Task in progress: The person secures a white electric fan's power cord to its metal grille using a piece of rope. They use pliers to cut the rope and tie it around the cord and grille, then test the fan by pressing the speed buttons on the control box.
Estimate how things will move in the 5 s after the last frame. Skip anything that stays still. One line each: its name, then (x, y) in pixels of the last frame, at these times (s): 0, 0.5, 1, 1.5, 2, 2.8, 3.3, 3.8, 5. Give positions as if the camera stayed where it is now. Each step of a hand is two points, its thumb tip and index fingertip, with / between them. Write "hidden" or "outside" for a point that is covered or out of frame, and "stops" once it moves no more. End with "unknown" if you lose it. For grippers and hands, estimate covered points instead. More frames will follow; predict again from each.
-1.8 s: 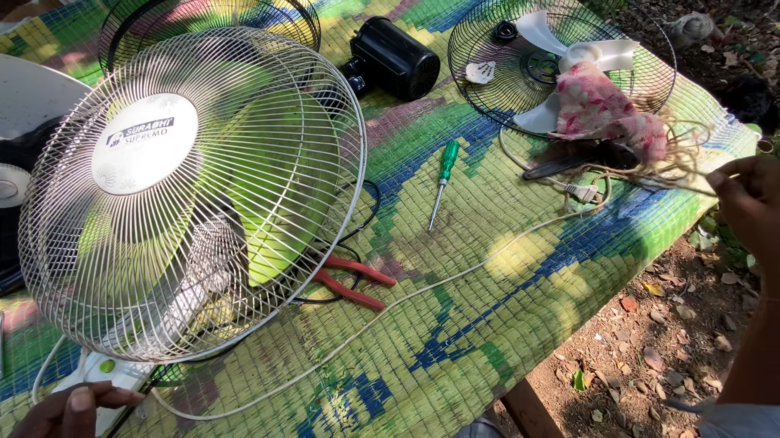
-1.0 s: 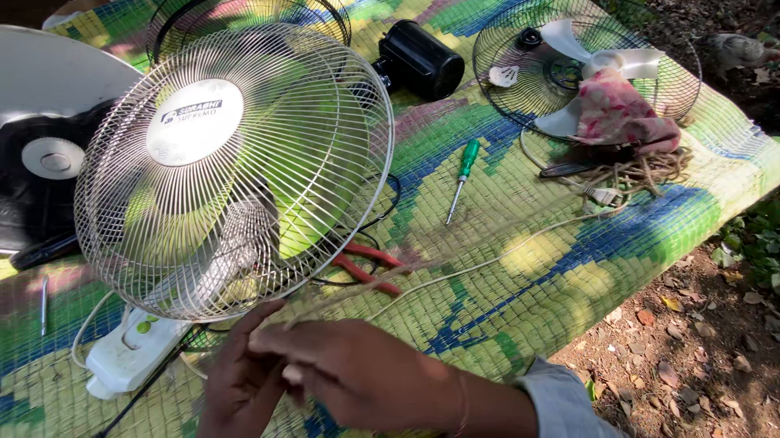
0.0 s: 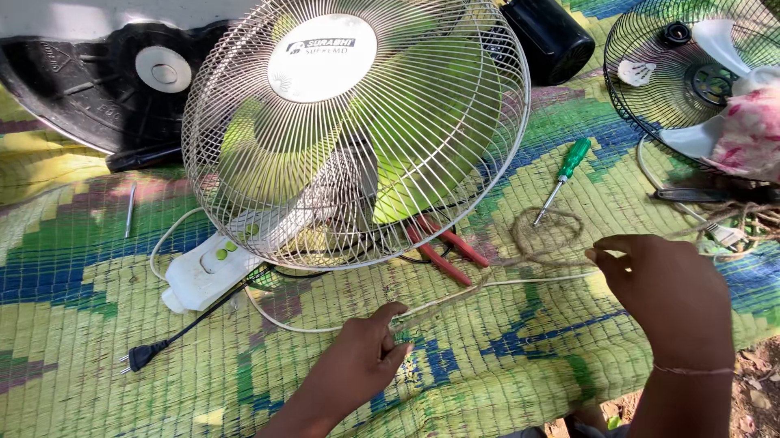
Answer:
long brown jute rope: (555, 249) (556, 259) (536, 264) (535, 259) (539, 262) (559, 247) (538, 254) (543, 252) (477, 268)
red-handled pliers: (436, 243) (436, 243) (436, 243) (436, 243) (436, 243) (436, 243) (436, 243) (440, 243) (398, 346)
left hand: (407, 352)/(405, 313) (357, 369)/(359, 343) (337, 340)/(330, 339) (341, 318)/(349, 325) (357, 329)/(353, 305) (346, 317)/(349, 333) (324, 294)/(336, 303) (319, 305)/(327, 310) (300, 320)/(315, 304)
right hand: (589, 254)/(599, 239) (414, 351)/(408, 331) (394, 328)/(403, 327) (382, 323)/(370, 309) (387, 318)/(373, 301) (438, 299)/(429, 288) (657, 170)/(654, 165) (421, 262)/(412, 234) (431, 384)/(396, 369)

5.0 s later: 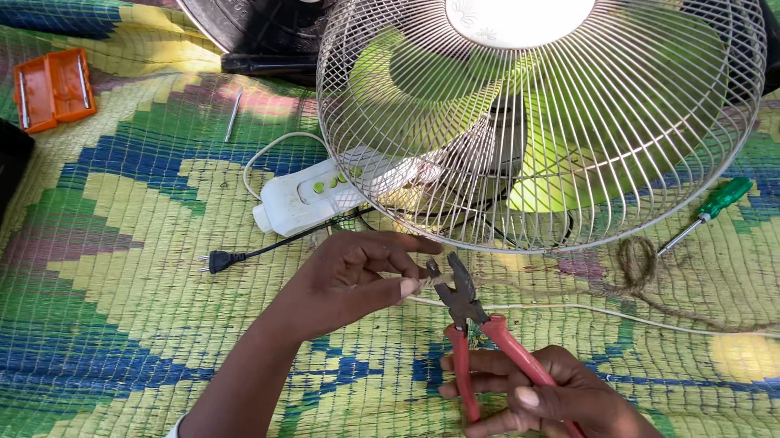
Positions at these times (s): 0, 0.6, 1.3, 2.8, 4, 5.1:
long brown jute rope: (634, 280) (633, 282) (628, 277) (625, 275) (547, 281) (547, 281)
short piece of jute rope: hidden hidden hidden hidden (375, 259) (327, 193)
red-handled pliers: (475, 331) (462, 335) (453, 331) (569, 331) (627, 304) (627, 304)
left hand: (406, 284)/(420, 270) (412, 329)/(406, 326) (411, 323)/(405, 327) (376, 261)/(380, 278) (354, 275)/(370, 269) (308, 197)/(311, 178)
right hand: (523, 382)/(469, 353) (474, 364)/(451, 333) (414, 382)/(427, 372) (573, 358)/(541, 314) (378, 267)/(364, 256) (349, 210)/(346, 195)

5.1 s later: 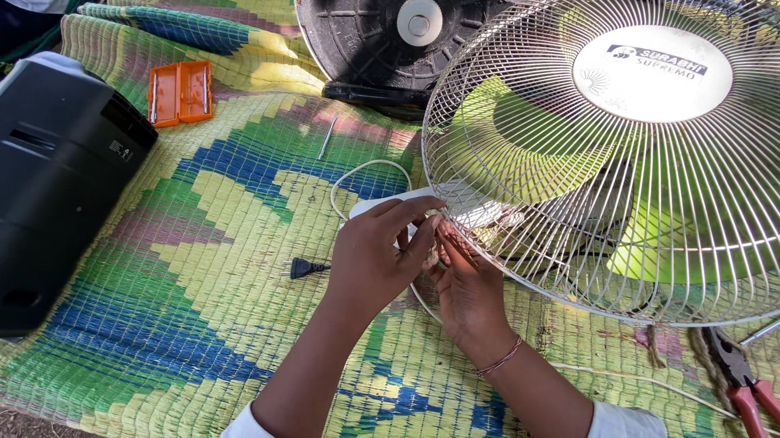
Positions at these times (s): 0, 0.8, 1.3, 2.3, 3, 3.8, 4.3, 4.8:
short piece of jute rope: (439, 221) (441, 211) (447, 205) (450, 201) (447, 202) (457, 203) (450, 208) (435, 219)
left hand: (435, 224)/(438, 207) (433, 220)/(436, 204) (438, 218)/(442, 194) (439, 205)/(436, 180) (432, 210)/(444, 186) (439, 213)/(453, 190) (443, 209)/(435, 199) (431, 214)/(421, 199)
right hand: (448, 239)/(445, 224) (452, 235)/(445, 223) (453, 229)/(446, 224) (464, 229)/(457, 222) (470, 233)/(453, 227) (463, 228)/(451, 226) (465, 228)/(451, 226) (452, 227)/(441, 221)

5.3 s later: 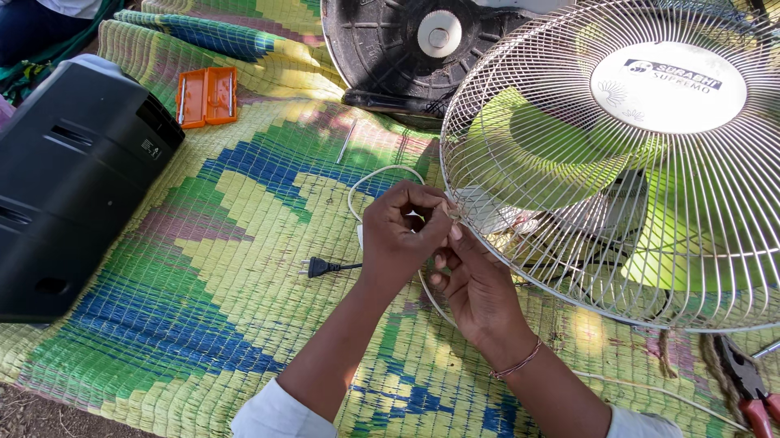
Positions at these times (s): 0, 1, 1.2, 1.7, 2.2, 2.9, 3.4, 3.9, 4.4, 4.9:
short piece of jute rope: (453, 212) (455, 231) (457, 233) (454, 238) (459, 234) (462, 221) (468, 221) (453, 226) (438, 221) (440, 221)
left hand: (445, 209)/(436, 206) (446, 214)/(448, 204) (451, 226)/(444, 212) (458, 232)/(438, 215) (459, 233)/(447, 212) (448, 240)/(447, 218) (451, 236)/(453, 222) (440, 236)/(442, 220) (422, 225)/(426, 208) (429, 220)/(401, 203)
right hand: (460, 235)/(448, 230) (455, 258)/(442, 258) (457, 256)/(444, 255) (457, 253)/(446, 256) (472, 258)/(452, 248) (473, 240)/(458, 229) (466, 245)/(455, 238) (449, 256)/(437, 252) (416, 274)/(412, 247) (498, 272)/(485, 228)

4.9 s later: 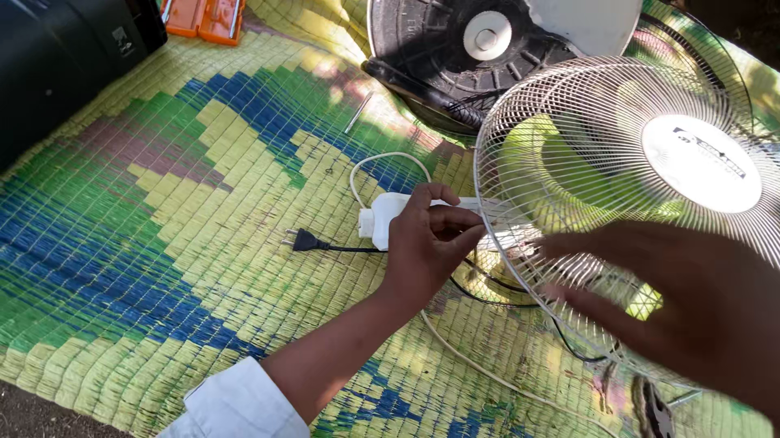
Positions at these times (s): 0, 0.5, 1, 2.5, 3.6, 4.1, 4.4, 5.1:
short piece of jute rope: (494, 234) (491, 225) (493, 218) (495, 223) (493, 226) (489, 229) stops
left hand: (481, 230)/(456, 203) (476, 231)/(449, 197) (474, 227)/(443, 196) (476, 236)/(462, 218) (469, 243)/(460, 215) (475, 234)/(461, 214) (474, 233)/(456, 213) (473, 240)/(465, 216)
right hand: (567, 305)/(550, 256) (522, 222)/(520, 200) (518, 214)/(510, 198) (528, 218)/(511, 203) (536, 208)/(500, 201) (542, 217)/(501, 222) (537, 220)/(509, 218) (531, 219)/(491, 199)

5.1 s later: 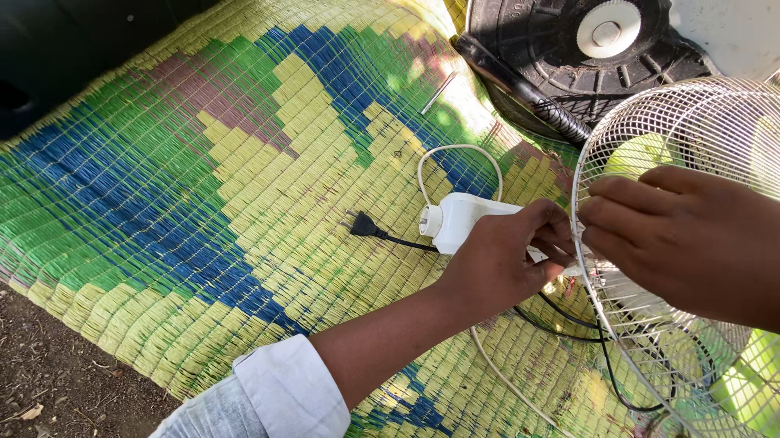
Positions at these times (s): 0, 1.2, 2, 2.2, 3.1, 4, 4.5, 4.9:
short piece of jute rope: (580, 258) (615, 248) (606, 248) (604, 246) (613, 242) (591, 249) (573, 246) (556, 251)
left hand: (567, 266)/(566, 236) (570, 277)/(569, 255) (567, 269)/(570, 255) (571, 267)/(573, 253) (567, 267)/(566, 253) (547, 261)/(548, 255) (562, 246)/(539, 248) (544, 274)/(545, 252)
right hand: (633, 254)/(589, 220) (659, 242)/(650, 232) (668, 282)/(664, 249) (653, 288)/(658, 249) (674, 231)/(665, 220) (643, 243)/(638, 231) (583, 241)/(582, 217) (565, 254)/(563, 233)

